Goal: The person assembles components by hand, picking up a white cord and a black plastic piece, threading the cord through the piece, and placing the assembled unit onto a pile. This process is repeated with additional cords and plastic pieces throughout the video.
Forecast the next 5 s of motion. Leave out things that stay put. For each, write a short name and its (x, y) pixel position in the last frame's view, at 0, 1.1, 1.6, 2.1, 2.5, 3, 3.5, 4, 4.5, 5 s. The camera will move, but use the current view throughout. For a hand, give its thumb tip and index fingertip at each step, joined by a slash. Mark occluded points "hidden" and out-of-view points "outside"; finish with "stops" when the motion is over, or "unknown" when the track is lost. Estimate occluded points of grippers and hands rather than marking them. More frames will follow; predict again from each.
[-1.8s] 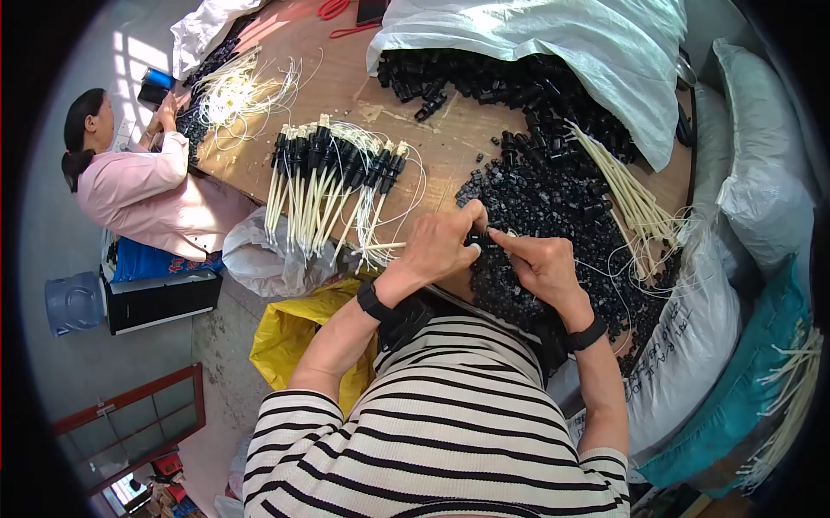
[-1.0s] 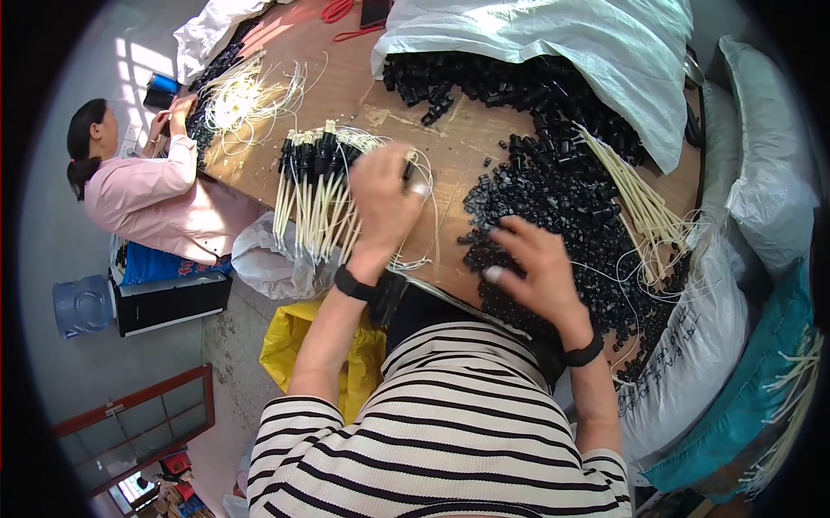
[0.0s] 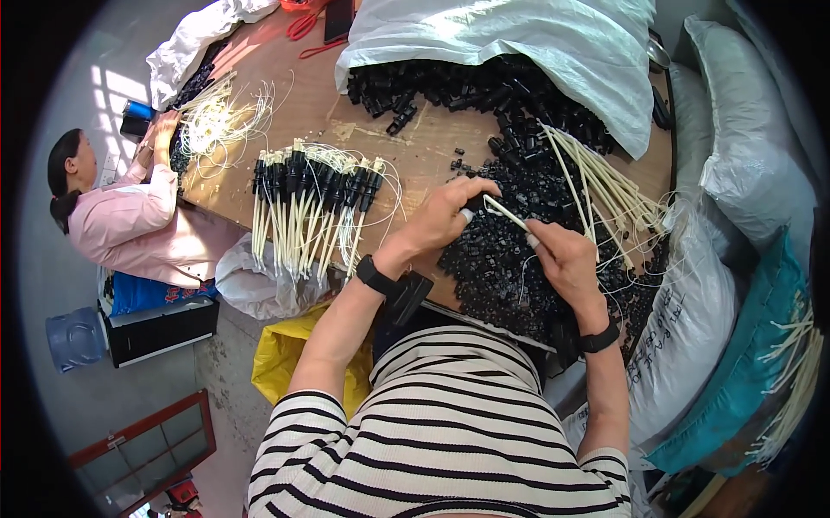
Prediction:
cream rod with white cord: (511, 218) (463, 198) (432, 217) (463, 222) (456, 231) (466, 238) (493, 244) (487, 232) (490, 231) (482, 244)
black plastic sleeve: (472, 203) (465, 201) (451, 206) (472, 217) (477, 231) (479, 240) (501, 245) (511, 236) (504, 234) (506, 243)
left hand: (464, 213)/(495, 191) (473, 214)/(474, 205) (461, 217)/(463, 198) (470, 230)/(478, 212) (462, 235)/(483, 217) (471, 239)/(479, 231) (446, 167)/(449, 154) (508, 228)/(522, 218) (493, 227)/(500, 217) (492, 254)/(513, 233)
right hand: (535, 236)/(531, 224) (523, 226)/(506, 218) (556, 216)/(542, 210) (496, 245)/(495, 236) (501, 235)/(499, 227) (491, 243)/(491, 233) (511, 234)/(508, 232) (519, 225)/(512, 220) (509, 232)/(510, 223) (537, 244)/(529, 230)

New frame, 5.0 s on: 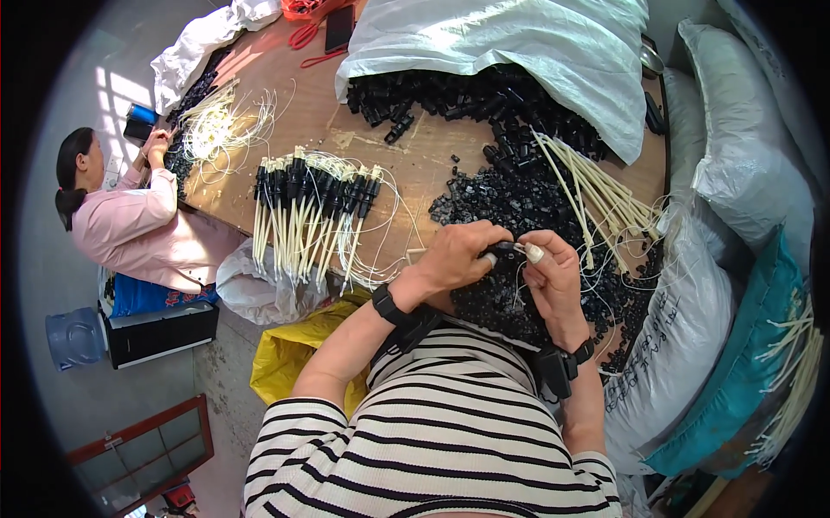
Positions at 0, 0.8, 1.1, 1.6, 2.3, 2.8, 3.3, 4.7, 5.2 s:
cream rod with white cord: (477, 250) (359, 229) (362, 219) stops
black plastic sleeve: (501, 249) (366, 196) stops
cream rod with white cord: hidden hidden (554, 171) (543, 177) (506, 220) (486, 233) (421, 215) (454, 248) (473, 265)
black plastic sleeve: hidden hidden (483, 167) (471, 174) (442, 192) (463, 231) (438, 202) (478, 249) (477, 263)
left hand: (486, 259)/(507, 239) (361, 199)/(353, 178) (477, 177)/(486, 159) (465, 181)/(479, 159) (438, 204)/(463, 185) (451, 242)/(488, 226) (439, 218)/(443, 205) (469, 256)/(486, 237) (461, 241)/(464, 234)
right hand: (530, 248)/(522, 235) (490, 240)/(491, 229) (572, 210)/(581, 208) (572, 222)/(574, 216) (548, 259)/(548, 252) (543, 248)/(540, 225) (578, 232)/(562, 234) (489, 253)/(484, 243) (485, 258)/(482, 253)

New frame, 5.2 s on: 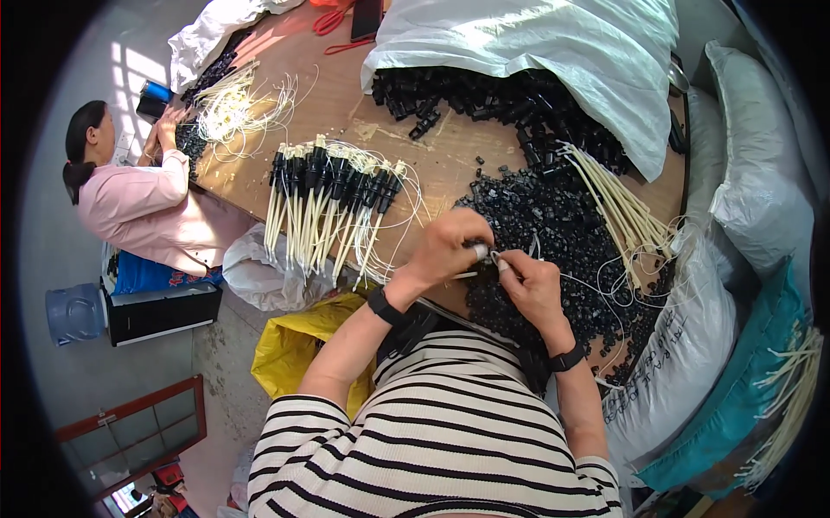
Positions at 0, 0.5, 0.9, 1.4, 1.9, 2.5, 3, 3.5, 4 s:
cream rod with white cord: (490, 269) (484, 258) (471, 246) (482, 233) (479, 250) (411, 219) hidden hidden hidden
black plastic sleeve: (494, 267) (503, 256) (499, 246) (503, 239) (508, 250) (432, 212) hidden hidden hidden
cream rod with white cord: hidden hidden hidden hidden hidden hidden (585, 188) (528, 198) (486, 238)
black plastic sleeve: hidden hidden hidden hidden hidden hidden (421, 119) (468, 184) (522, 251)
left hand: (480, 244)/(484, 237) (437, 206)/(447, 186) (510, 255)/(522, 237) (493, 236)/(502, 228) (498, 258)/(517, 236) (434, 212)/(435, 201) (429, 147)/(430, 128) (463, 191)/(472, 171) (507, 254)/(518, 238)
right hand: (503, 263)/(500, 257) (515, 249)/(512, 247) (512, 242)/(503, 234) (508, 242)/(510, 233) (537, 247)/(528, 232) (509, 232)/(524, 200) (600, 224)/(604, 219) (560, 243)/(561, 230) (528, 246)/(534, 231)

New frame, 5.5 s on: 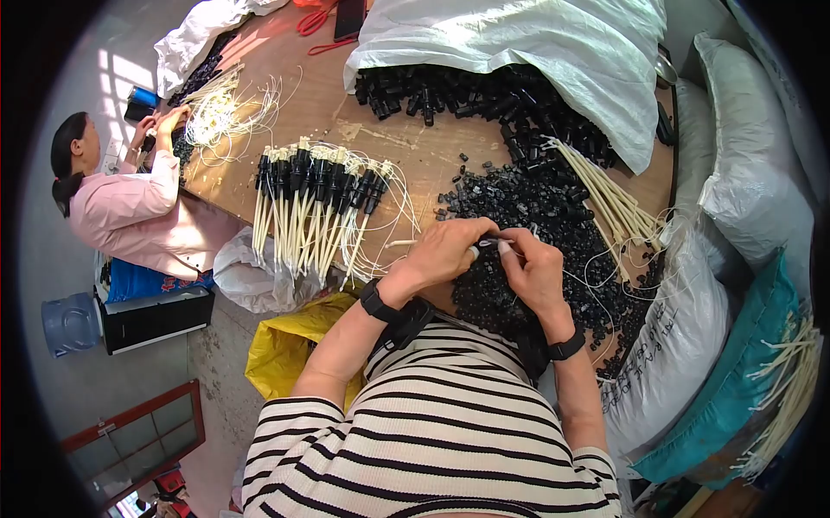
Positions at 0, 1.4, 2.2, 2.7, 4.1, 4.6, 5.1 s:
cream rod with white cord: (464, 242) (480, 242) (486, 226) (469, 239) hidden hidden hidden
black plastic sleeve: (486, 241) (495, 243) (501, 229) (497, 241) hidden hidden hidden
cream rod with white cord: hidden hidden hidden hidden (584, 195) (532, 194) (482, 250)
black plastic sleeve: hidden hidden hidden hidden (508, 151) (464, 180) (509, 250)
left hand: (470, 251)/(491, 231) (449, 183)/(458, 172) (488, 224)/(495, 215) (488, 250)/(509, 229) (495, 154)/(513, 147) (462, 192)/(483, 176) (502, 248)/(518, 238)
right hand: (501, 249)/(498, 239) (506, 240)/(502, 237) (505, 231)/(506, 223) (527, 241)/(518, 225) (603, 228)/(608, 223) (574, 239)/(575, 233) (534, 244)/(535, 232)

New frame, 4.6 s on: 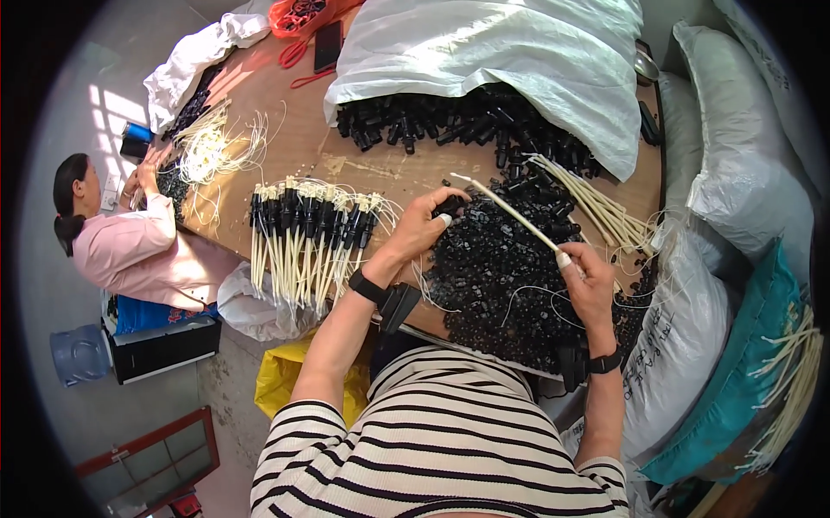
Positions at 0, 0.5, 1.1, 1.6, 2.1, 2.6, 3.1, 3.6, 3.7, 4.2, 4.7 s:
cream rod with white cord: (515, 215) (469, 275) (445, 250) (445, 262) (456, 271) (460, 285) (479, 275) (454, 270) (455, 271) (443, 270) (420, 266)
black plastic sleeve: (447, 206) (495, 273) (454, 244) (468, 260) (472, 271) (479, 283) (487, 276) (481, 269) (482, 270) (474, 268) (457, 260)
left hand: (446, 218)/(466, 200) (489, 271)/(503, 260) (461, 258)/(464, 245) (457, 267)/(473, 249) (462, 269)/(467, 265) (396, 236)/(404, 221) (445, 245)/(460, 223) (475, 261)/(485, 238) (473, 262)/(478, 247) (474, 277)/(485, 257) (440, 264)/(445, 249)
right hand: (560, 256)/(560, 250) (520, 265)/(520, 253) (482, 279)/(486, 265) (490, 267)/(489, 260) (483, 276)/(482, 268) (491, 275)/(489, 273) (495, 265)/(495, 265) (487, 263)/(485, 261) (487, 265)/(487, 263) (504, 277)/(493, 260) (485, 266)/(493, 241)

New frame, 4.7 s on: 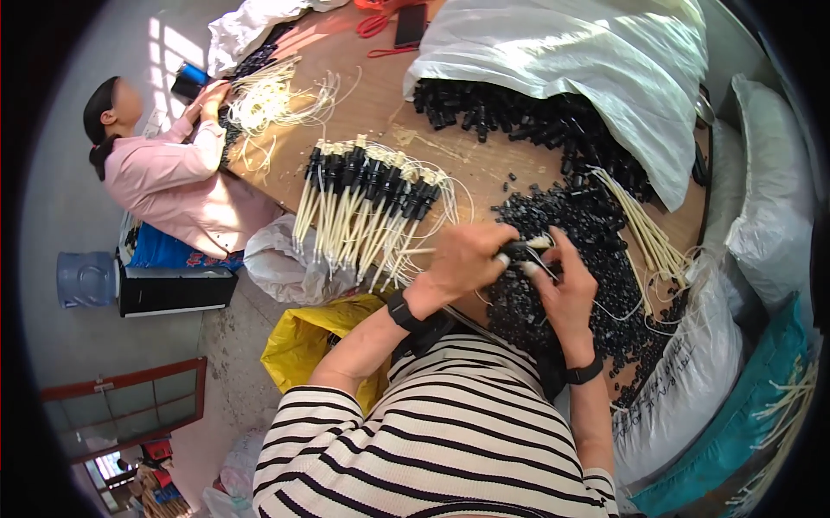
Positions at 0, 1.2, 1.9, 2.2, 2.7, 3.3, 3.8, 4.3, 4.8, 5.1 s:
cream rod with white cord: hidden (594, 212) (552, 251) (523, 250) (504, 241) (502, 248) (492, 248) (483, 273) (511, 270) (501, 260)
black plastic sleeve: hidden (534, 192) (515, 220) (561, 256) (513, 238) (519, 244) (524, 255) (514, 278) (528, 272) (531, 271)
cream rod with white cord: hidden (602, 203) (606, 231) stops
left hand: (495, 249)/(504, 235) (534, 200)/(545, 187) (502, 215)/(519, 202) (536, 254)/(556, 245) (521, 249)/(523, 238) (508, 255)/(521, 239) (510, 260)/(532, 244) (513, 268)/(519, 267) (503, 231)/(518, 222) (532, 261)/(549, 254)
right hand: (539, 260)/(552, 236) (628, 244)/(633, 241) (577, 275)/(579, 271) (576, 252)/(581, 239) (521, 280)/(527, 261) (540, 269)/(540, 262) (539, 266)/(539, 259) (528, 276)/(526, 268) (540, 262)/(539, 261) (537, 256)/(534, 250)

